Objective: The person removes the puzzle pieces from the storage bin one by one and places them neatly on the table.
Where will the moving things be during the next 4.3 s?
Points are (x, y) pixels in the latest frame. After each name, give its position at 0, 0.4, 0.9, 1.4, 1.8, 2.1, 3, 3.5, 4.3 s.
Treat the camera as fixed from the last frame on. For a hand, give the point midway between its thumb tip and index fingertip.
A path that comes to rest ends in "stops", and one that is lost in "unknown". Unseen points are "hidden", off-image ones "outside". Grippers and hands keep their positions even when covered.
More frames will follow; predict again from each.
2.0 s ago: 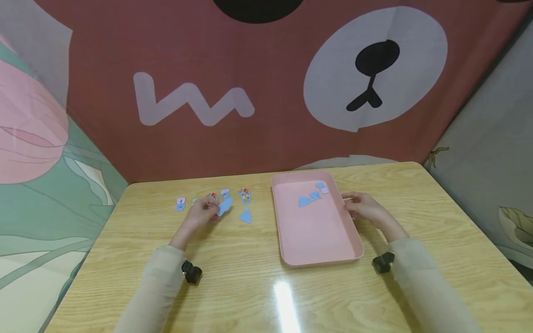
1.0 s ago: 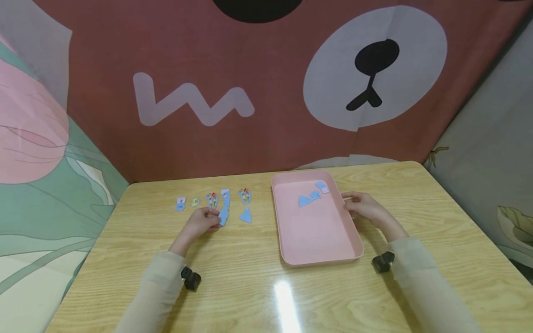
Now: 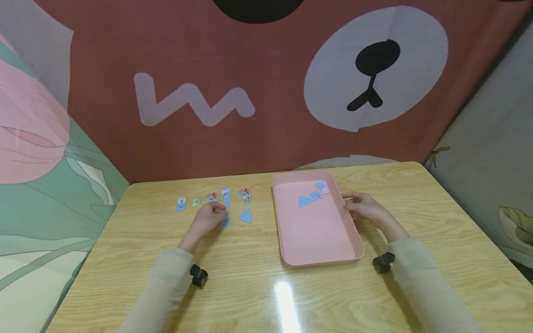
left hand: (228, 213) (254, 200) (288, 198) (303, 199) (302, 201) (303, 201) (306, 207) (308, 207) (304, 194)

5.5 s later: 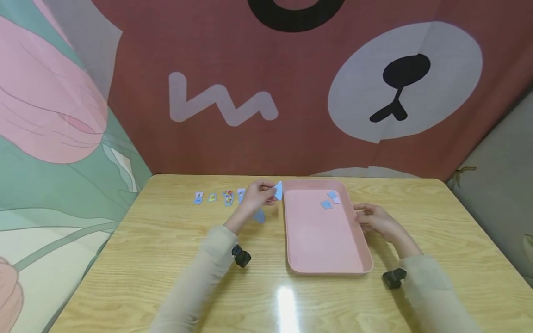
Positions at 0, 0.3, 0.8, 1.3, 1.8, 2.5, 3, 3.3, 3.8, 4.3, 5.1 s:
triangular blue puzzle piece: (278, 191) (262, 190) (229, 196) (227, 211) (226, 215) stops
left hand: (278, 188) (261, 185) (228, 194) (225, 209) (224, 215) (223, 214) (241, 199) (267, 195) (301, 193) (319, 191) (327, 198)

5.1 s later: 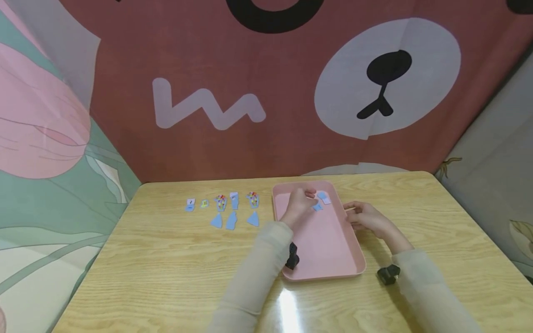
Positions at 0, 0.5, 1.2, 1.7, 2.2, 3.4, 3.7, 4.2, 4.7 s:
small squarish blue puzzle piece: (317, 207) (317, 207) (317, 207) (317, 208) (320, 208) (293, 193) (281, 193) (256, 191) (222, 197)
left hand: (320, 197) (318, 204) (320, 208) (319, 209) (322, 205) (294, 191) (282, 190) (256, 189) (221, 195)

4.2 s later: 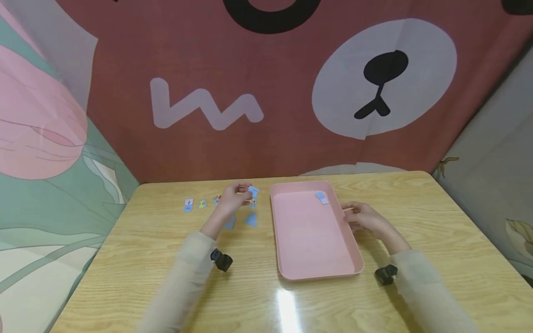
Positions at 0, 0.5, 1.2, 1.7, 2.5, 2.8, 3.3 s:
small squarish blue puzzle piece: (253, 191) (220, 197) (200, 213) (200, 218) (200, 219) (202, 221) hidden
left hand: (254, 189) (219, 195) (200, 212) (199, 218) (199, 219) (200, 218) (229, 203)

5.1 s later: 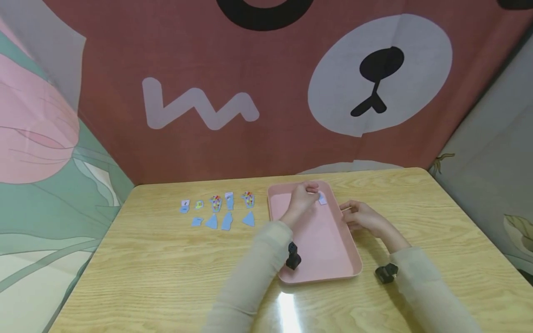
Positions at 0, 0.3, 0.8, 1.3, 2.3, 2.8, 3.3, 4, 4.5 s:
blue and white puzzle piece: (321, 198) (321, 198) (319, 199) (317, 199) (321, 206) (321, 205) (318, 195) (293, 185) (260, 187)
left hand: (322, 191) (322, 195) (319, 198) (318, 199) (325, 207) (324, 203) (321, 192) (294, 181) (261, 182)

